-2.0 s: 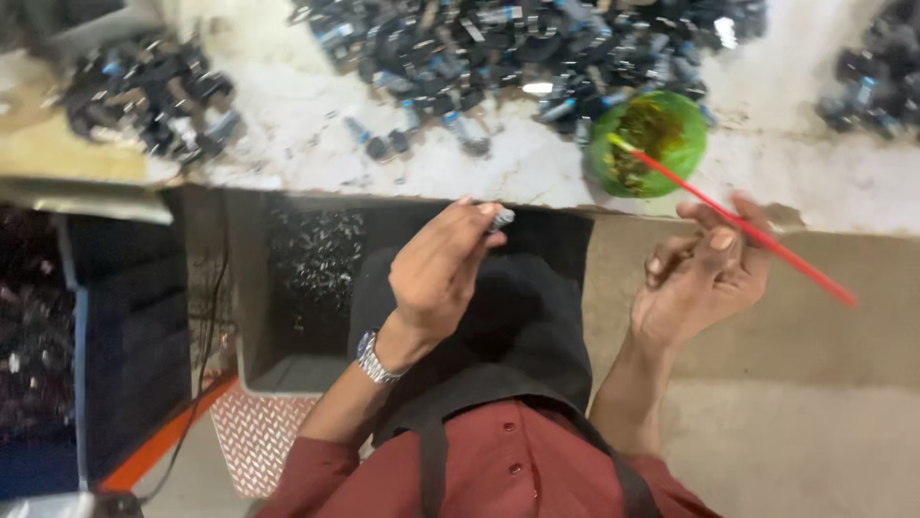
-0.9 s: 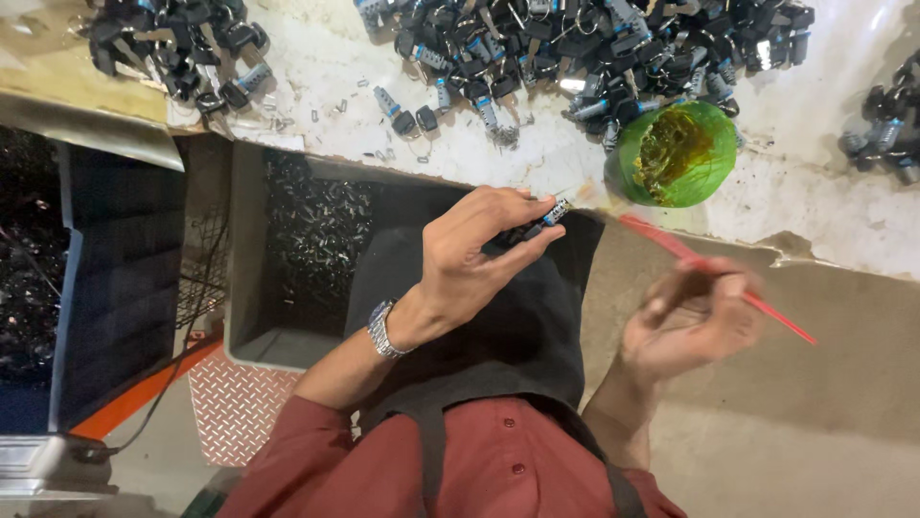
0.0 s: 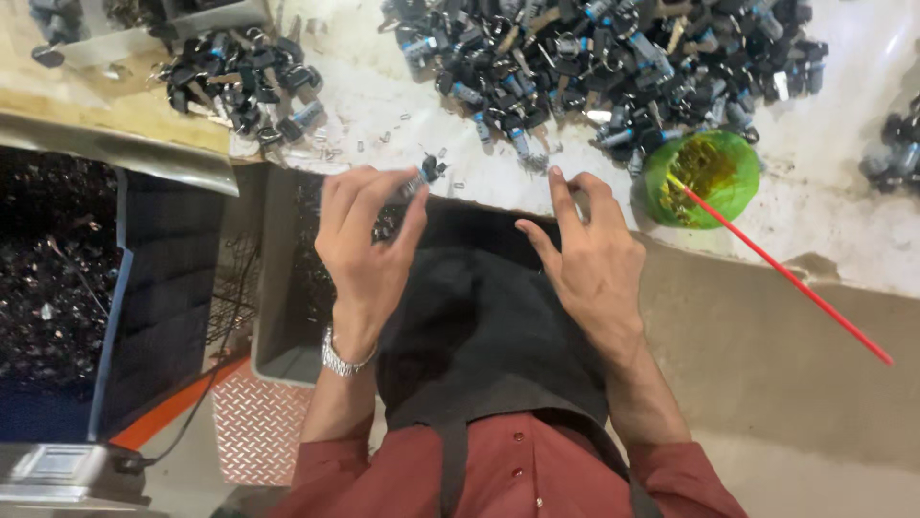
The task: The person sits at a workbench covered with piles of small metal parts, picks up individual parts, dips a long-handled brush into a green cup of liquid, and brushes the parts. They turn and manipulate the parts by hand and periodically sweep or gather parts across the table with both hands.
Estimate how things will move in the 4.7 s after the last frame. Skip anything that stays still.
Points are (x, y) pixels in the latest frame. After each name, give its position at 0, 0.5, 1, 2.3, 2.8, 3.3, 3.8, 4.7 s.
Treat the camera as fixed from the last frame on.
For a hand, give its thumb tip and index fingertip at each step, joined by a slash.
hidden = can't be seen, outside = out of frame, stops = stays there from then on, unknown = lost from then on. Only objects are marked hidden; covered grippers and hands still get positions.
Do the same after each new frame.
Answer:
red long-handled brush: (779, 268) (779, 268) (779, 268) (732, 286) (734, 284) (786, 254) (761, 268) (761, 268)
lock cylinder with black keys: (420, 177) (487, 207) (550, 244) (572, 230) (577, 234) (447, 216) hidden hidden
lock cylinder with black keys: (467, 95) (467, 95) (467, 95) (467, 95) (467, 95) (467, 95) (452, 96) (507, 199)
left hand: (420, 191)/(405, 175) (483, 224)/(487, 195) (545, 263)/(542, 230) (569, 248)/(570, 212) (572, 254)/(575, 216) (458, 233)/(452, 208) (444, 115)/(450, 87) (517, 219)/(507, 183)
right hand: (526, 227)/(557, 175) (530, 229)/(554, 182) (572, 246)/(581, 236) (772, 310)/(737, 300) (767, 308)/(741, 293) (823, 287)/(778, 267) (584, 250)/(593, 236) (565, 200)/(561, 181)

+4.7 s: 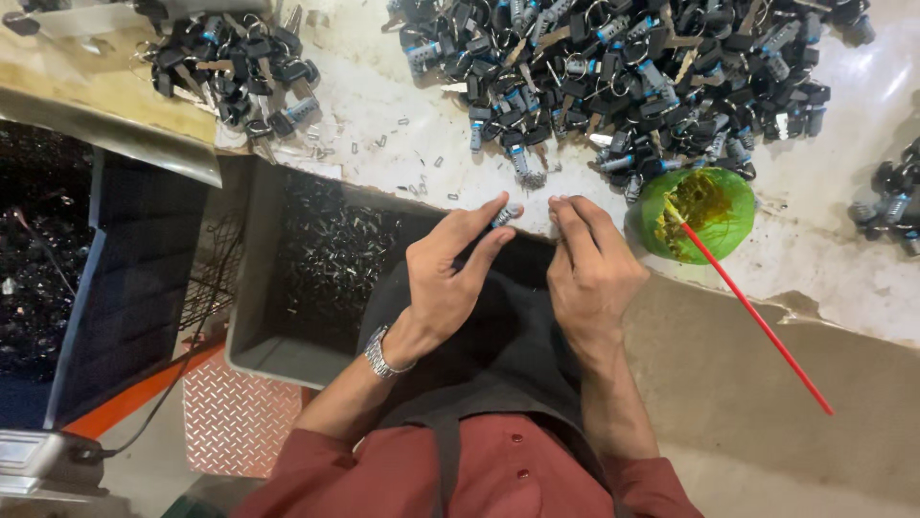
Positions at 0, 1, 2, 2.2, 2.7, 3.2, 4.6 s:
red long-handled brush: (747, 307) (747, 307) (747, 307) (747, 307) (746, 329) (674, 298) (769, 308)
lock cylinder with black keys: (502, 217) (520, 229) (550, 249) (541, 261) (565, 244) (576, 257) hidden
left hand: (509, 235)/(502, 198) (523, 244)/(519, 207) (537, 269)/(541, 241) (531, 272)/(532, 241) (553, 257)/(555, 223) (573, 271)/(572, 233) (498, 166)/(513, 150)
right hand: (559, 218)/(556, 200) (556, 211)/(558, 200) (559, 259)/(572, 251) (628, 276)/(630, 273) (796, 371)/(763, 342) (727, 327)/(702, 311) (521, 246)/(560, 191)

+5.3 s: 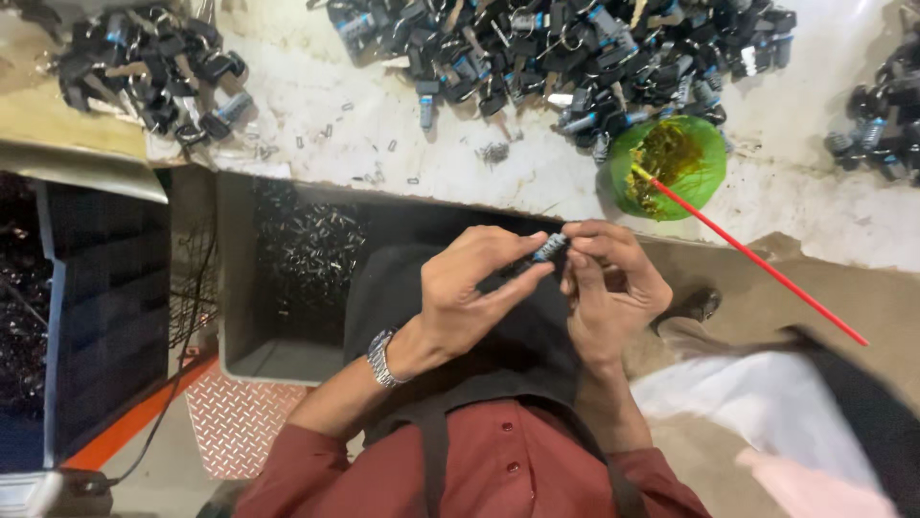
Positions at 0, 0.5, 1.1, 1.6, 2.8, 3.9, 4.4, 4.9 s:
red long-handled brush: (749, 255) (749, 255) (818, 279) (736, 270) (725, 230) (752, 248) (752, 248) (751, 268)
lock cylinder with black keys: (427, 107) (427, 107) (427, 107) (427, 107) (427, 107) (513, 227) (542, 242) (517, 227)
left hand: (541, 266)/(533, 232) (544, 274)/(541, 252) (530, 259)/(520, 232) (542, 252)/(531, 225) (412, 225)/(389, 198) (509, 246)/(507, 207) (525, 263)/(527, 240) (508, 243)/(508, 208)
right hand: (574, 247)/(580, 241) (569, 254)/(582, 251) (836, 282)/(812, 261) (782, 293)/(755, 277) (727, 235)/(708, 228) (547, 236)/(555, 228) (551, 254)/(563, 245) (746, 258)/(731, 246)

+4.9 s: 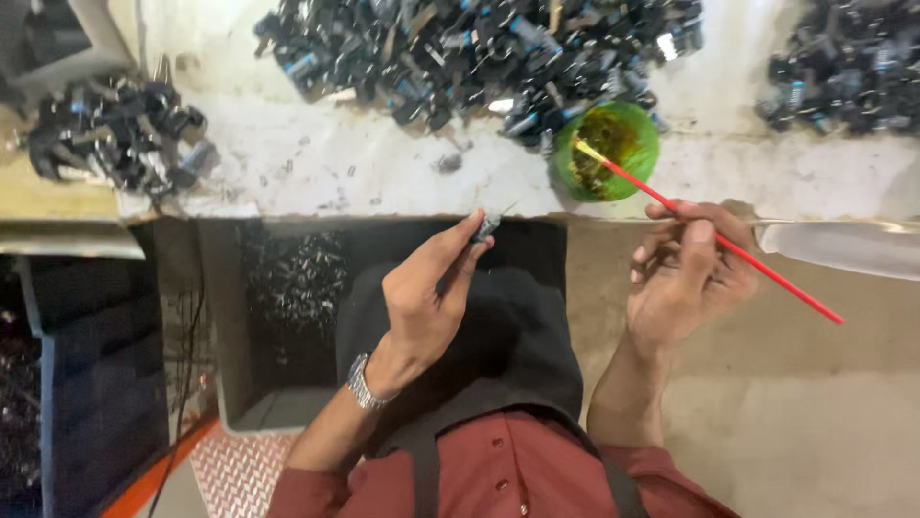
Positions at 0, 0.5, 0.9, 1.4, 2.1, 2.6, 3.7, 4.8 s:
red long-handled brush: (709, 232) (650, 238) (665, 248) (688, 200) (699, 215) stops
lock cylinder with black keys: (484, 229) (516, 224) (515, 224) (347, 232) hidden hidden hidden hidden
lock cylinder with black keys: hidden hidden hidden hidden (372, 135) (376, 140) (433, 209) (503, 257)
left hand: (479, 247)/(473, 213) (516, 245)/(504, 212) (515, 245)/(504, 210) (365, 247)/(346, 221) (374, 157)/(366, 135) (375, 161)/(358, 139) (434, 224)/(435, 185) (495, 274)/(488, 246)
right hand: (706, 225)/(690, 216) (686, 249)/(668, 235) (693, 257)/(674, 243) (700, 205)/(675, 205) (466, 195)/(475, 144) (515, 185)/(511, 173) (525, 212)/(529, 199) (584, 232)/(596, 232)

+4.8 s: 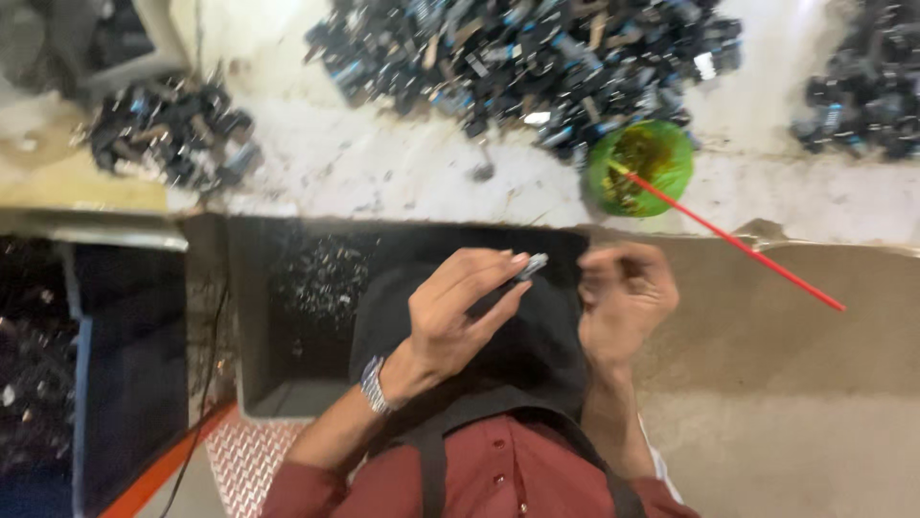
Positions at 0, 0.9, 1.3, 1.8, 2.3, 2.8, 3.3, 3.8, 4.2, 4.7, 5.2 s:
red long-handled brush: (726, 236) (682, 275) (663, 285) (728, 251) stops
lock cylinder with black keys: (530, 266) (534, 236) (529, 240) hidden hidden hidden hidden hidden hidden hidden hidden
lock cylinder with black keys: hidden hidden hidden hidden hidden (437, 72) (407, 182) (492, 203) (494, 214) (526, 252) (546, 257)
left hand: (521, 283)/(516, 256) (533, 253)/(524, 221) (532, 251)/(521, 220) (419, 250)/(420, 224) (425, 137)/(441, 98) (445, 110)/(447, 91) (416, 187)/(411, 165) (499, 220)/(488, 186) (502, 230)/(492, 198) (529, 268)/(518, 242) (539, 277)/(537, 258)
right hand: (610, 245)/(622, 245) (725, 287)/(696, 271) (724, 290)/(699, 274) (665, 225)/(651, 228) (520, 230)/(544, 172) (546, 189)/(546, 178) (543, 181)/(545, 173) (540, 185)/(542, 178) (539, 184)/(540, 178) (548, 241)/(552, 233) (557, 255)/(570, 250)

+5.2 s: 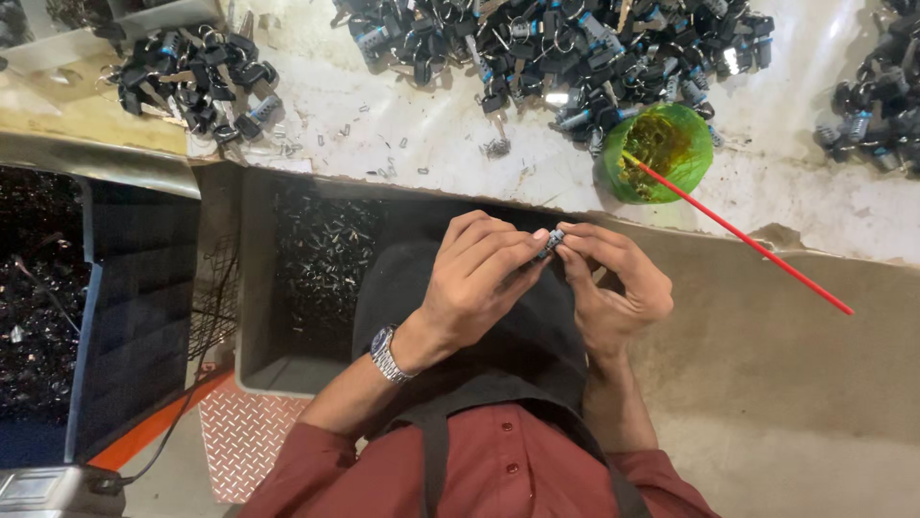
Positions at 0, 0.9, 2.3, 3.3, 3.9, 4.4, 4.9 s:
lock cylinder with black keys: (552, 240) (516, 256) (507, 249) (521, 269) (517, 266) (524, 277) (523, 279)
left hand: (543, 260)/(542, 238) (527, 259)/(527, 237) (528, 255)/(525, 248) (540, 277)/(534, 253) (541, 264)/(536, 243) (539, 260)/(540, 243) (536, 266)/(530, 243)
right hand: (564, 242)/(576, 236) (543, 245)/(545, 231) (550, 256)/(553, 248) (550, 261)/(561, 254) (556, 256)/(557, 250) (555, 255)/(559, 248) (545, 256)/(549, 248)

